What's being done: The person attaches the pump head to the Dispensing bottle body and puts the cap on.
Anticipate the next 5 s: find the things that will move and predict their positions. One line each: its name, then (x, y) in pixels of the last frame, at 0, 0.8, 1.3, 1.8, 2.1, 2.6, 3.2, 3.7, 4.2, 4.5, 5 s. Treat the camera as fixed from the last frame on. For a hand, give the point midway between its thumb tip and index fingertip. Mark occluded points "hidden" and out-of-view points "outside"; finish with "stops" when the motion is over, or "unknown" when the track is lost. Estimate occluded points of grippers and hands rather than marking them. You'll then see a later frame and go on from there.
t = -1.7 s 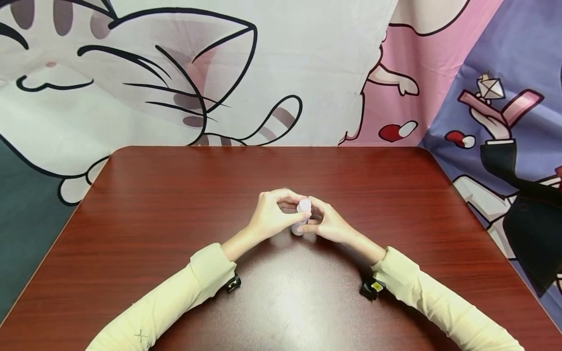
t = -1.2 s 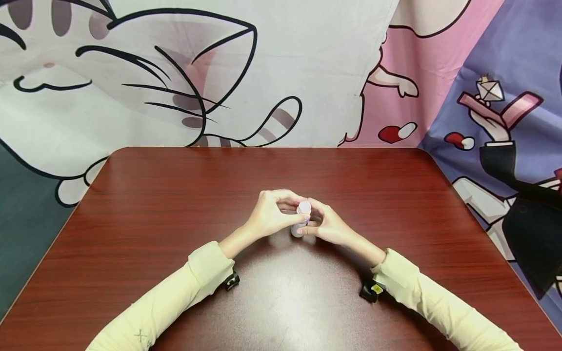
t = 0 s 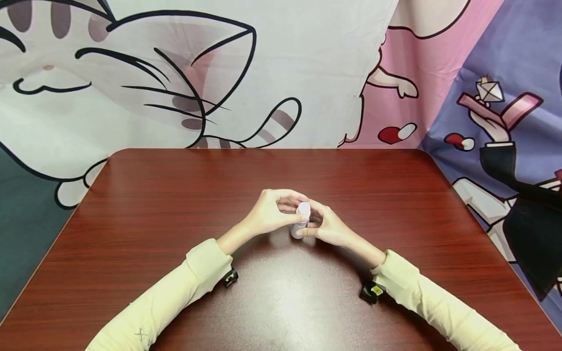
left hand: (306, 211) (306, 211) (306, 211) (302, 212) (297, 205) (287, 194) (288, 198) stops

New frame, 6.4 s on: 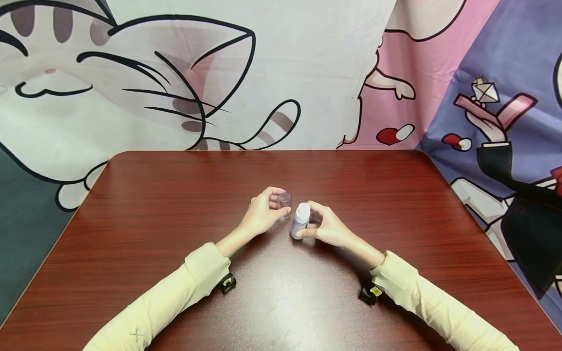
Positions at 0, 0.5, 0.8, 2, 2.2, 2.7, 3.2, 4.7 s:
clear plastic cap: (284, 201) (284, 200) (285, 198) (288, 192) (288, 191) (289, 189) (290, 186) (300, 189)
left hand: (287, 201) (287, 198) (289, 197) (291, 189) (292, 189) (293, 187) (293, 184) (304, 187)

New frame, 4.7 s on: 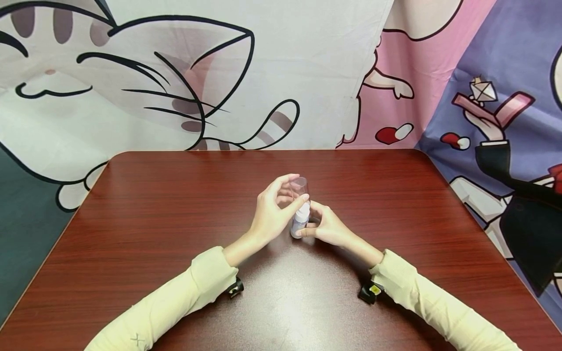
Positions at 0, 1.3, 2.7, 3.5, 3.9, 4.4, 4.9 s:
clear plastic cap: (299, 188) (301, 196) (303, 202) (302, 207) stops
left hand: (303, 186) (306, 195) (306, 203) (306, 207) stops

